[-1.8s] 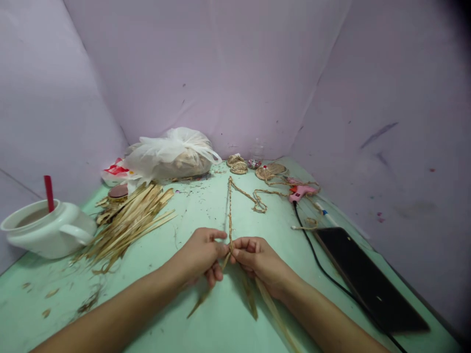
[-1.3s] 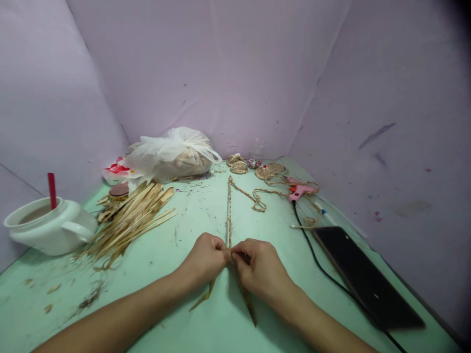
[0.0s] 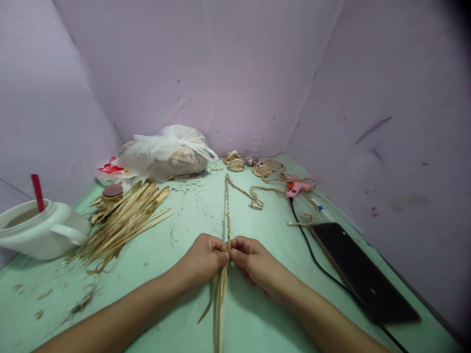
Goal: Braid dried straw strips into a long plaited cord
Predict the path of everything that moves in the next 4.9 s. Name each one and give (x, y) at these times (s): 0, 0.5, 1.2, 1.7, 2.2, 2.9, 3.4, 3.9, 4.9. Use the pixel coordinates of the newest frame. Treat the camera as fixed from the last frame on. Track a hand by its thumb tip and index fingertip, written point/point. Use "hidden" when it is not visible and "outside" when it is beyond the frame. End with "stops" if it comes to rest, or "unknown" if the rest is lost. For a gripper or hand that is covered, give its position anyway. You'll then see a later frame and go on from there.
left hand: (228, 260)/(223, 265) (224, 269)/(223, 276) (224, 248)/(226, 241) (223, 261)/(221, 268) (224, 265)/(223, 272) (224, 266)/(220, 270) (222, 268)/(215, 279) (232, 282)/(227, 290) (230, 175)/(225, 176)
right hand: (228, 254)/(227, 256) (226, 252)/(231, 258) (223, 251)/(230, 261) (233, 257)/(232, 264) (229, 288)/(222, 285) (227, 256)/(230, 258) (227, 260)/(231, 261) (226, 254)/(231, 257) unknown

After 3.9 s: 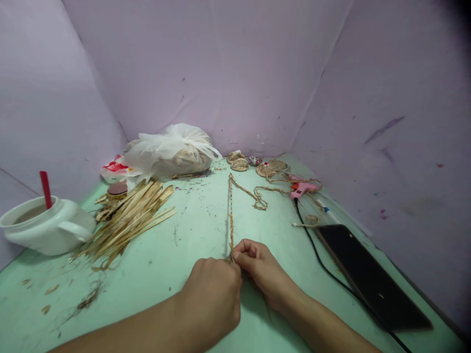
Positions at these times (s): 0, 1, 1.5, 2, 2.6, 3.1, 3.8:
braided straw cord: (232, 214) (225, 209) (237, 202) (261, 189) (245, 189) (253, 176) (250, 186)
left hand: (237, 283)/(232, 290) (234, 174)/(229, 175) unknown

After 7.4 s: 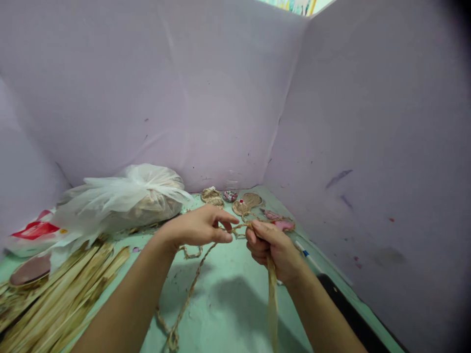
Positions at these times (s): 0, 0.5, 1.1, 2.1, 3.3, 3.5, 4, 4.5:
braided straw cord: (194, 279) (201, 270) (213, 270) (222, 276) (264, 292) (282, 278) (308, 268) (295, 267)
left hand: (231, 239)/(239, 231) (223, 215)/(221, 221) (242, 218)/(236, 221) (243, 216)/(241, 225) (239, 214)/(236, 215) (246, 216)/(246, 220) (252, 222)/(263, 222) (244, 224)/(245, 226)
right hand: (254, 221)/(255, 241) (249, 217)/(245, 221) (236, 223)/(233, 223) (243, 228)/(239, 230) (243, 230)/(240, 224) (250, 228)/(248, 225) (254, 219)/(257, 222) (244, 222)/(247, 226)

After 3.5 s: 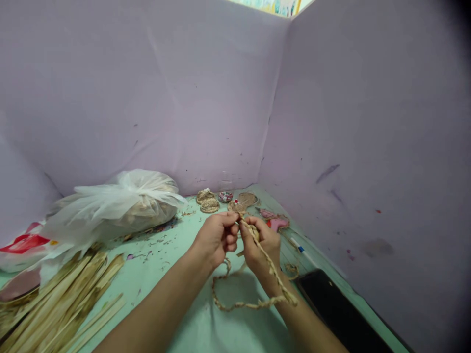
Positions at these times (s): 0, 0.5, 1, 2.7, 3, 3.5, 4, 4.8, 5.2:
braided straw cord: (275, 277) (298, 265) (288, 265) (196, 264) (206, 247) (202, 242) (197, 231) (200, 229) (200, 229)
left hand: (238, 217)/(238, 221) (243, 222)/(254, 222) (237, 225)/(237, 227) (209, 229)/(198, 245) (209, 256)/(202, 272) (206, 267)/(200, 282) (174, 225)/(176, 222) (204, 242)/(204, 246) (204, 239)/(201, 246)

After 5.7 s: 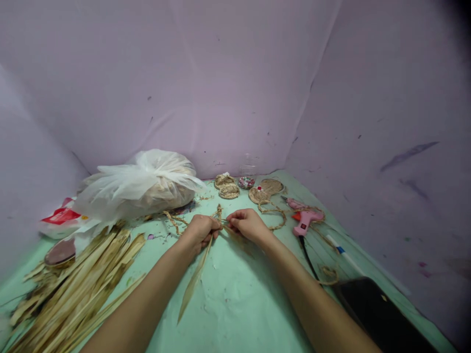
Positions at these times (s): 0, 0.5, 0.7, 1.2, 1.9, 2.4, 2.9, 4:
left hand: (220, 226)/(221, 228) (221, 227)/(219, 229) (221, 228)/(218, 230) (222, 229)/(221, 232) (220, 230)/(218, 230) (219, 231)/(219, 233) (214, 234)/(215, 236) (222, 234)/(218, 235)
right hand: (230, 223)/(226, 223) (226, 225)/(222, 225) (228, 223)/(222, 224) (225, 229)/(225, 232) (223, 238)/(224, 241) (221, 229)/(219, 232) (221, 231)/(222, 233) (225, 233)/(224, 233)

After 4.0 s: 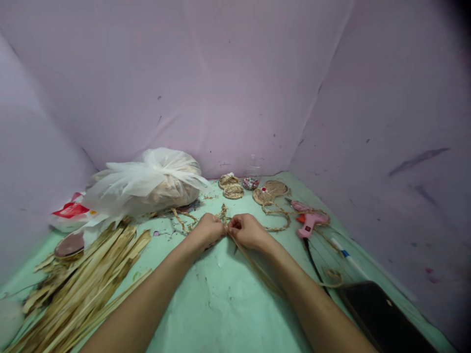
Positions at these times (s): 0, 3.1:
right hand: (230, 232)/(229, 232) (242, 216)/(241, 222)

